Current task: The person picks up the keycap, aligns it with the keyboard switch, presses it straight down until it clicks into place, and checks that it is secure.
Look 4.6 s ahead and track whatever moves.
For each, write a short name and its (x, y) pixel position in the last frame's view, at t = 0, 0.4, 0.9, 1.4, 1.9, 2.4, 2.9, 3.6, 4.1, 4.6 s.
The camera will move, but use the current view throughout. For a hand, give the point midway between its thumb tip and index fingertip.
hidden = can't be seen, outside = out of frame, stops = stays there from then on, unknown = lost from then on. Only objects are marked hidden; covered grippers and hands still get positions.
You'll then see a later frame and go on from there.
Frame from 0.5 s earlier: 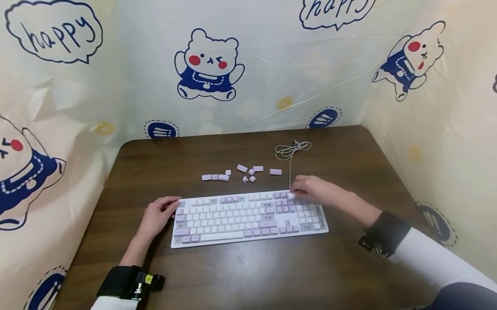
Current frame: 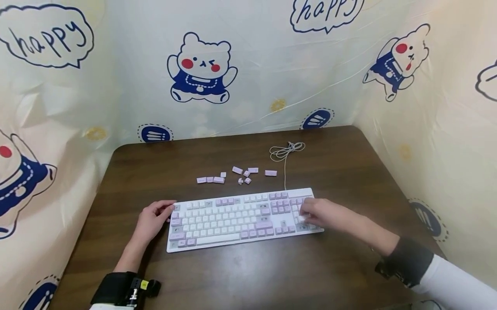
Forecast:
long lilac keycap: (304, 216) (305, 225) hidden hidden hidden hidden hidden (303, 226) stops
right hand: (296, 220) (297, 229) (296, 229) (296, 227) (296, 226) (292, 224) (294, 226) (285, 183) (268, 174) (251, 170)

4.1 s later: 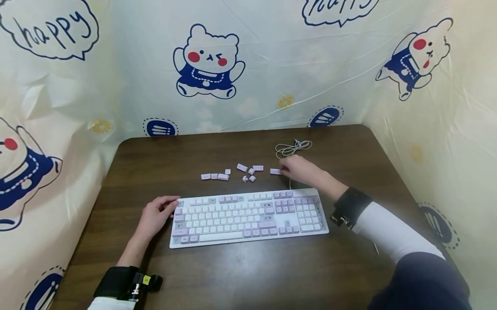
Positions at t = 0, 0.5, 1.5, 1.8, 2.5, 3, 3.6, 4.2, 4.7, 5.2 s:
long lilac keycap: (242, 167) (242, 167) (242, 168) (245, 163) (299, 183) (321, 204) stops
right hand: (273, 173) (256, 168) (232, 170) (237, 165) (290, 186) (313, 207) (313, 209) stops

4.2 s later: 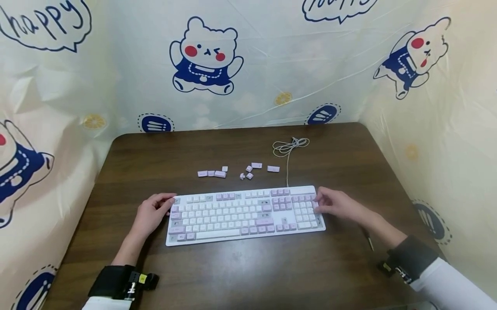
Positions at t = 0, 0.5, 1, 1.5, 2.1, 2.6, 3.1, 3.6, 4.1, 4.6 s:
long lilac keycap: (257, 165) (257, 165) (257, 165) (257, 165) (257, 165) (257, 165) (254, 166) (255, 166) (270, 173) (300, 191)
right hand: (308, 207) (308, 209) (307, 207) (301, 192) (279, 177) (256, 168) (247, 167) (250, 166) (262, 175) (292, 193)

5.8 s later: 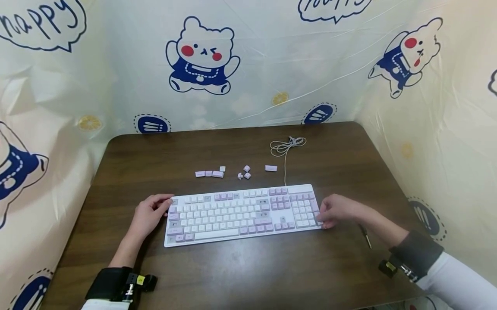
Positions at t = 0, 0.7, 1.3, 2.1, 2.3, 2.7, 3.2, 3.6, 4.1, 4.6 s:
right hand: (313, 221) (312, 219) (312, 219) (309, 204) (296, 190) (272, 181) (230, 169) (210, 172) (207, 174) (219, 179)

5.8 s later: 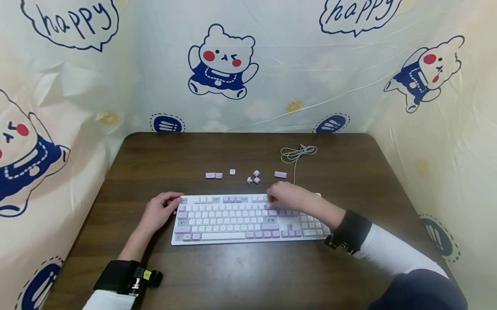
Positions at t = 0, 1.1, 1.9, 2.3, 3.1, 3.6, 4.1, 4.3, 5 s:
right hand: (263, 206) (263, 205) (265, 206) (264, 205) (263, 204) (258, 199) (264, 202) (271, 183) (269, 176)

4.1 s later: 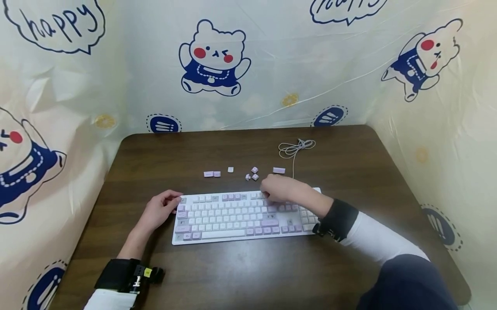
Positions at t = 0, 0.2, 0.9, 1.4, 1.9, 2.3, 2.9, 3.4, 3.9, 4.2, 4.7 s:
long lilac keycap: (279, 171) (278, 171) (278, 172) (280, 176) (272, 175) (274, 177) (275, 177) (277, 178) (279, 195) (275, 210) (270, 214)
right hand: (262, 199) (268, 180) (267, 172) (272, 171) (264, 175) (269, 177) (272, 181) (270, 179) (270, 197) (266, 213) (261, 216)

